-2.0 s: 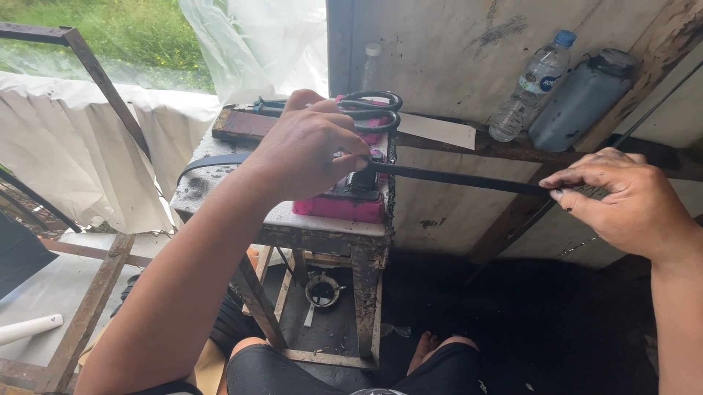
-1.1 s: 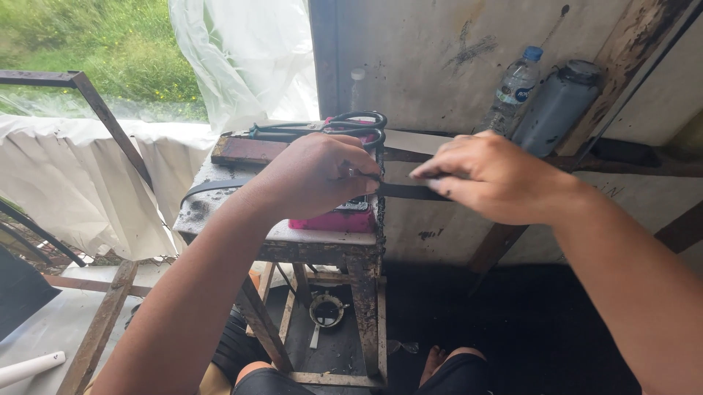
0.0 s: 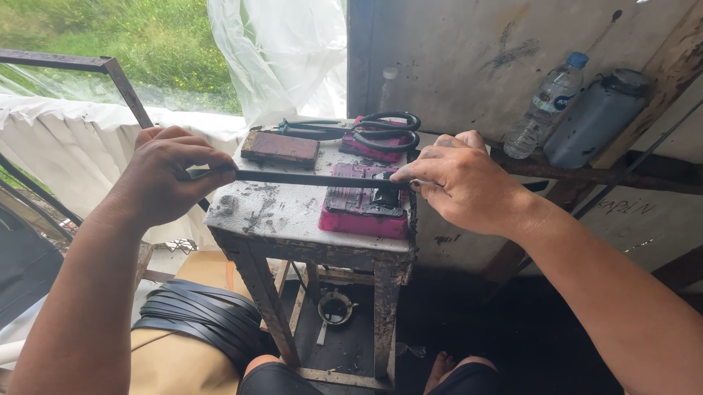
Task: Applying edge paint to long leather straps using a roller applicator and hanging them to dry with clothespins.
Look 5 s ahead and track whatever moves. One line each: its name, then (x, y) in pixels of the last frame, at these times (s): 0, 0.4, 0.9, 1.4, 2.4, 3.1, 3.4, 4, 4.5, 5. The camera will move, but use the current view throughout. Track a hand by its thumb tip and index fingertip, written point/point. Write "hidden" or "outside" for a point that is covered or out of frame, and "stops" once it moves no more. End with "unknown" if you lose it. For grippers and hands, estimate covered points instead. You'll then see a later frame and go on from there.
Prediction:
long black leather strap: (297, 179) (325, 182) (388, 188) (443, 197) (440, 188) (338, 173) (315, 173) (365, 185) (438, 195) (458, 195)
left hand: (233, 178)/(234, 172) (269, 178)/(267, 180) (336, 180)/(327, 186) (386, 186)/(382, 187) (408, 175)/(413, 167) (267, 167)/(271, 162) (243, 169)/(242, 166) (289, 177)/(286, 180) (362, 185)/(357, 187) (387, 183)/(383, 180)
right hand: (422, 188)/(397, 183) (459, 190)/(433, 187) (525, 208)/(505, 200) (571, 226)/(557, 213) (522, 197)/(488, 194) (450, 189)/(426, 180) (432, 187)/(407, 179) (481, 196)/(454, 189) (556, 209)/(535, 199) (578, 216)/(556, 205)

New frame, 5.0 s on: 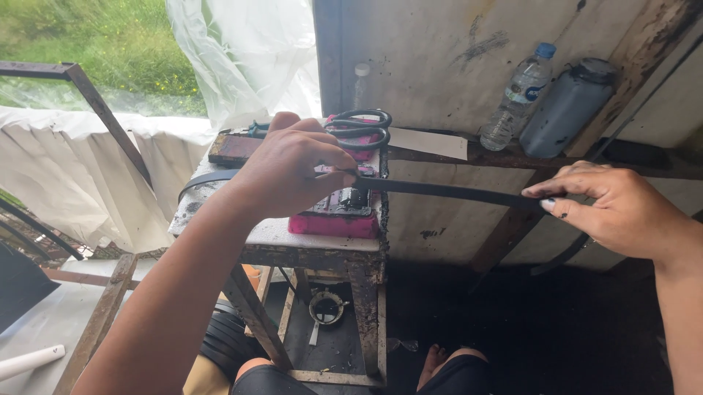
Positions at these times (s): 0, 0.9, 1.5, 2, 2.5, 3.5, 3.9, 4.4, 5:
long black leather strap: (428, 190) (431, 189) (342, 177) (322, 180) (397, 185) (485, 200) (503, 201) (503, 205) (417, 179)
left hand: (355, 181)/(352, 178) (393, 179)/(395, 173) (220, 169)/(224, 163) (211, 178)/(211, 175) (275, 181)/(274, 180) (357, 173)/(354, 174) (368, 168)/(367, 171) (376, 168)/(378, 163) (317, 170)/(320, 157)
right hand: (548, 205)/(526, 195) (477, 184)/(451, 178) (426, 184)/(399, 176) (409, 185)/(383, 178) (473, 191)/(449, 183) (558, 205)/(536, 200) (545, 199)/(521, 210) (507, 193)/(475, 202) (448, 179)/(427, 176)

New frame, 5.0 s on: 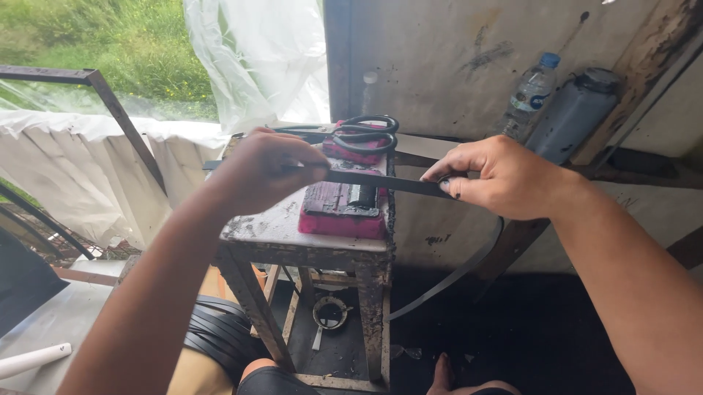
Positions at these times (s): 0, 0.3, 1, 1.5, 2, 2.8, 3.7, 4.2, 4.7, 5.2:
long black leather strap: (423, 188) (392, 182) (397, 191) (469, 197) (512, 207) (505, 213) (443, 192) (416, 188) (409, 195) (455, 199)
left hand: (326, 178)/(330, 165) (249, 175)/(255, 164) (255, 185)/(258, 177) (327, 183)/(325, 188) (368, 184)/(365, 185) (375, 167)/(375, 170) (317, 171)/(324, 170) (243, 173)/(245, 167) (236, 185)/(236, 185) (293, 190)/(287, 192)
right hand: (453, 188)/(432, 185) (431, 183)/(416, 180) (437, 191)/(419, 186) (512, 205)/(492, 191) (554, 214)/(536, 200) (532, 215)/(512, 228) (480, 191)/(457, 193) (465, 191)/(440, 185) (452, 202)/(428, 187) (506, 207)/(488, 191)

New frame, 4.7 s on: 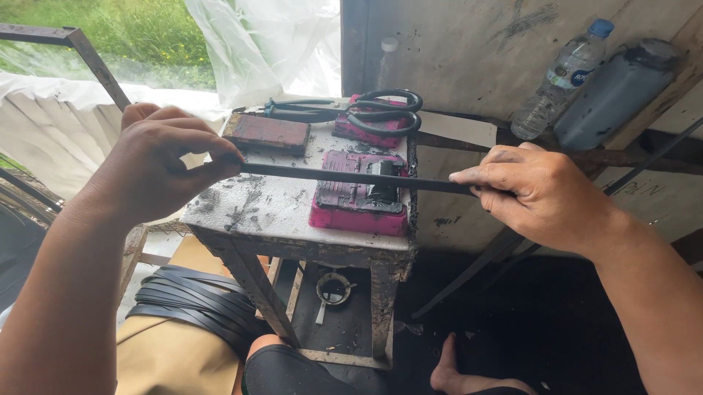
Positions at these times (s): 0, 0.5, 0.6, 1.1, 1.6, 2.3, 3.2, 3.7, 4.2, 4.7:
long black leather strap: (434, 185) (488, 193) (506, 195) (592, 207) (615, 205) (654, 201) outside (670, 305) hidden hidden
left hand: (237, 168)/(238, 168) (302, 177)/(295, 179) (321, 176)/(311, 181) (392, 187)/(390, 182) (407, 189)/(404, 186) (445, 197)/(440, 191) (569, 317)/(543, 303) (593, 276)/(570, 252) outside outside
right hand: (481, 194)/(455, 177) (544, 202)/(525, 183) (562, 200)/(544, 186) (646, 211)/(629, 202) (676, 212)/(648, 192) outside/(699, 184) (697, 247)/(678, 231) (699, 283)/(684, 275) outside unknown

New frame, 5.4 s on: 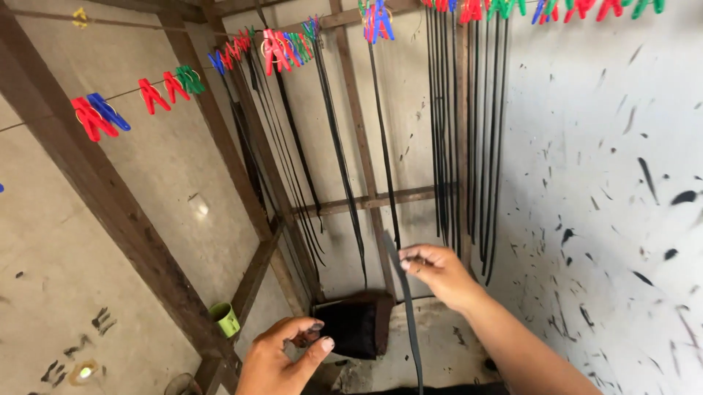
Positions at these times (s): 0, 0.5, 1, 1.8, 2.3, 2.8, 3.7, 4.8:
long black leather strap: (411, 324) (370, 216) (364, 165) (362, 122) (360, 119) (357, 116) (354, 117) (350, 112)
left hand: (326, 334)/(322, 325) (300, 225)/(297, 220) (309, 116)/(295, 102) (315, 50)/(305, 45) (325, 49)/(305, 41) (297, 46)/(302, 37) (304, 34)/(309, 34) (309, 29)/(309, 23)
right hand: (404, 266)/(398, 257) (382, 174)/(378, 166) (362, 122)/(359, 117) (348, 83)/(346, 78) (346, 76)/(344, 71) (340, 73)/(337, 62) (329, 69)/(323, 59) (341, 101)/(332, 100)

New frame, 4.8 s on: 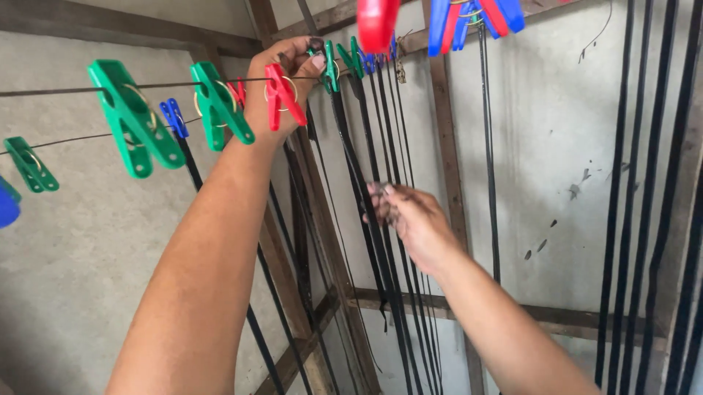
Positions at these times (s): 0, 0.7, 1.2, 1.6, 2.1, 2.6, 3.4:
long black leather strap: (379, 247) (375, 253) (365, 253) (365, 261) (364, 262) (364, 262) hidden
left hand: (322, 56)/(325, 45) (320, 56)/(326, 52) (311, 58)/(311, 34) (282, 85)/(289, 77) (272, 308)/(271, 270) outside outside
right hand: (386, 196)/(370, 191) (405, 281)/(388, 287) (402, 296)/(378, 303) (407, 314)/(383, 327) (418, 337)/(397, 340) (395, 374)/(390, 342) outside

